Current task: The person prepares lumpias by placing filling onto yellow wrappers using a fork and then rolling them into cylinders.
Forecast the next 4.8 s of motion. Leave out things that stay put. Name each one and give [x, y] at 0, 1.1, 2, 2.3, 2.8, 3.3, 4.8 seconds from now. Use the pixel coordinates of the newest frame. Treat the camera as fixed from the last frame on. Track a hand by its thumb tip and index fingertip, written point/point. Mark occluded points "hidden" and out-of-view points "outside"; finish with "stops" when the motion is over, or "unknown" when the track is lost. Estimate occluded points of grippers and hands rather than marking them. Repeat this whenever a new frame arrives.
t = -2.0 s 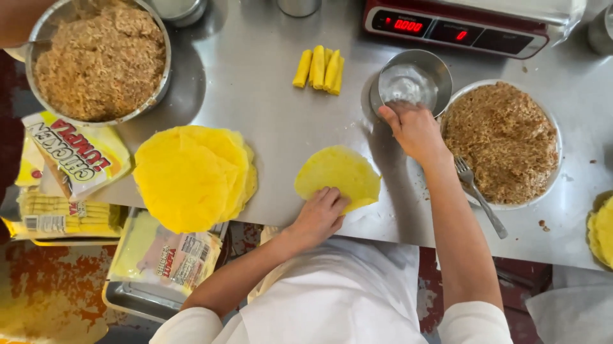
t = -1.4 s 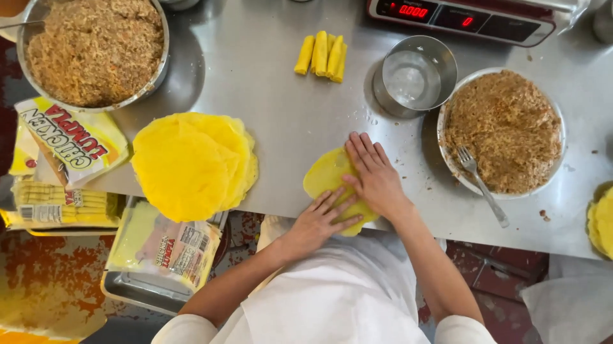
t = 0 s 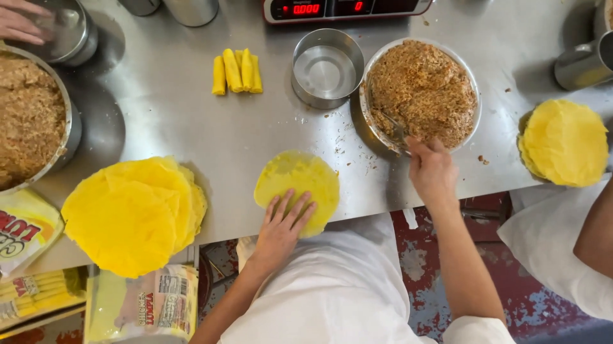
metal fork: [400, 132] [340, 203] [410, 144] stops
yellow lumpia wrapper: [297, 191] [299, 193] [293, 181] [297, 175] [296, 184] [305, 186] [292, 178]
left hand: [296, 226]/[315, 203] [294, 230]/[291, 210] [296, 203]/[299, 199] [294, 181]/[288, 172] [278, 208]/[286, 203] [295, 213]/[301, 207] [297, 205]/[293, 198]
right hand: [410, 153]/[406, 142] [370, 206]/[367, 204] [316, 198]/[316, 196] [311, 190]/[313, 183] [325, 196]/[324, 199] [327, 202]/[321, 204] [305, 199]/[301, 190]

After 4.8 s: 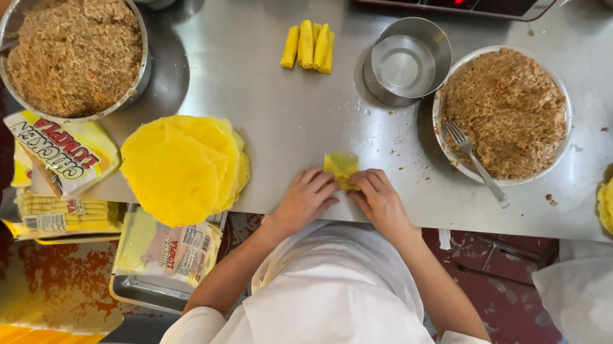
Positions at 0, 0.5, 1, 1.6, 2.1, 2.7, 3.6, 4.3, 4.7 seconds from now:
yellow lumpia wrapper: [341, 169] [339, 164] [343, 150] [351, 165] [295, 45] stops
yellow lumpia wrapper: [181, 170] [181, 170] [181, 170] [181, 170] [181, 170] [181, 170] [289, 167] [347, 163] [334, 165]
left hand: [338, 197]/[335, 189] [339, 154]/[340, 145] [337, 159]/[339, 139] [348, 175]/[349, 161] [297, 42]/[292, 38] [300, 76]/[280, 36] [239, 170]/[247, 158] [362, 208]/[371, 192] [340, 198]/[327, 165]
right hand: [348, 193]/[346, 183] [351, 170]/[348, 157] [357, 157]/[353, 143] [357, 157]/[354, 153] [360, 164]/[356, 153] [360, 165]/[355, 155] [354, 183]/[331, 148] [390, 86]/[397, 77] [345, 151]/[349, 118]

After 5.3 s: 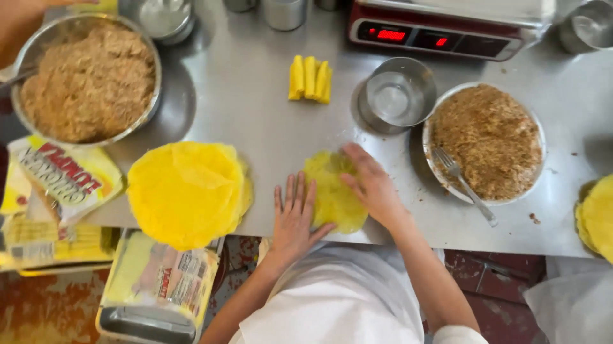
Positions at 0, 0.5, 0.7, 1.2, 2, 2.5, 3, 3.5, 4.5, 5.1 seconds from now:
metal fork: [465, 185] [472, 175] [465, 178] [450, 182] [371, 214] [466, 182] [473, 193] stops
yellow lumpia wrapper: [334, 191] [335, 190] [335, 190] [336, 192] [340, 191] [337, 186] [337, 179] [338, 172] [345, 200] [337, 197]
left hand: [336, 225]/[313, 181] [336, 224]/[314, 180] [336, 224]/[315, 180] [329, 221]/[307, 182] [333, 235]/[324, 215] [338, 213]/[333, 209] [327, 204]/[328, 196] [323, 193]/[324, 185] [333, 225]/[343, 216] [329, 219]/[331, 211]
right hand: [340, 177]/[344, 146] [487, 204]/[476, 189] [481, 207]/[468, 194] [468, 204]/[460, 190] [398, 226]/[391, 221] [455, 201]/[458, 185] [347, 203]/[347, 192] [350, 188]/[349, 184] [367, 219]/[367, 216] [342, 218]/[334, 217]

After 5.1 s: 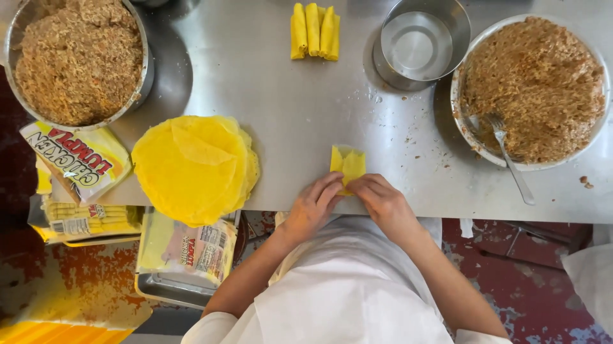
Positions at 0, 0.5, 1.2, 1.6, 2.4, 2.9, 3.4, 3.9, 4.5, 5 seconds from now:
yellow lumpia wrapper: [348, 169] [345, 166] [344, 159] [348, 154] [334, 139] [286, 34] stops
yellow lumpia wrapper: [193, 170] [193, 170] [193, 170] [193, 170] [193, 170] [193, 170] [194, 172] [332, 183] [341, 145] [353, 165]
left hand: [341, 192]/[343, 184] [339, 182]/[343, 162] [337, 151]/[343, 137] [333, 161]/[343, 148] [338, 147]/[335, 137] [282, 39]/[268, 27] [202, 164]/[194, 171] [320, 192]/[304, 174] [341, 171]/[339, 165] [346, 181]/[337, 154]
right hand: [355, 191]/[346, 190] [361, 180]/[353, 180] [360, 159]/[351, 150] [360, 159]/[352, 150] [361, 158]/[358, 148] [363, 164]/[358, 154] [363, 163]/[358, 155] [351, 192]/[359, 174] [393, 76]/[408, 62] [334, 164]/[335, 127]

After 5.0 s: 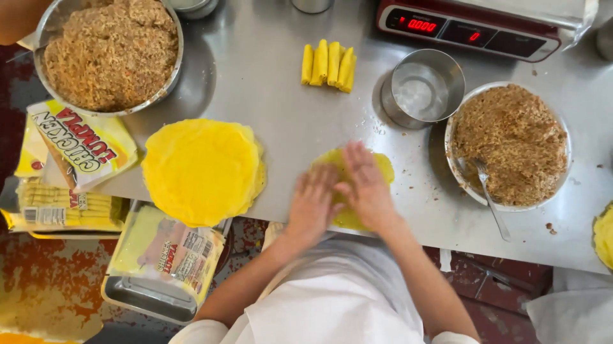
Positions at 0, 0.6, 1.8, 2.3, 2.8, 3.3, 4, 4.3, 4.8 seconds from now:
metal fork: [490, 198] [490, 198] [457, 196] [380, 219] [491, 185] [491, 195] stops
yellow lumpia wrapper: [352, 187] [351, 188] [352, 188] [351, 189] [349, 189] [351, 181] [353, 175] [350, 184] [362, 197]
left hand: [344, 202]/[339, 176] [334, 205]/[326, 168] [323, 206]/[318, 193] [333, 233]/[323, 219] [335, 226]/[329, 224] [338, 197]/[338, 200] [333, 199]/[339, 186] [326, 204]/[334, 198] [341, 226]/[351, 220]
right hand: [337, 183]/[342, 150] [464, 209]/[488, 194] [476, 214]/[460, 197] [402, 229]/[388, 221] [501, 213]/[495, 190] [378, 214]/[377, 209] [372, 203]/[376, 196] [378, 212]/[374, 210] [377, 226]/[372, 224]

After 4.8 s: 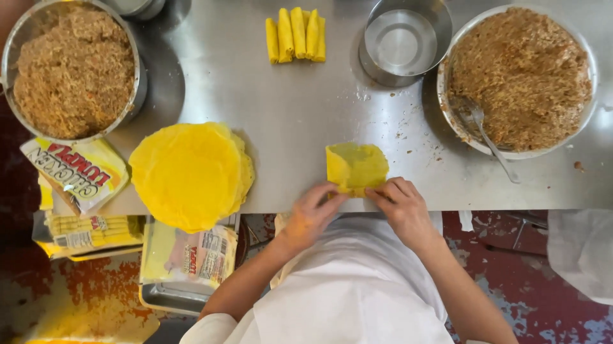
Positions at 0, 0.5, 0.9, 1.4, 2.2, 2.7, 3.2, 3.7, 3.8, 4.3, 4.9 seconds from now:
left hand: [338, 203]/[347, 195] [356, 205]/[365, 193] [343, 201]/[346, 193] [342, 204]/[354, 165] [336, 178]/[334, 156] [337, 177]/[336, 157] [338, 177]/[337, 156] [337, 175]/[338, 157] [342, 180]/[344, 165] [348, 177]/[354, 173] [344, 167]/[346, 162]
right hand: [375, 197]/[370, 196] [367, 193]/[368, 190] [357, 191]/[345, 189] [370, 203]/[357, 185] [356, 187]/[355, 177] [357, 185]/[352, 176] [358, 185]/[357, 170] [357, 182]/[356, 169] [358, 183]/[357, 170] [356, 183]/[355, 170] [358, 169]/[358, 164]

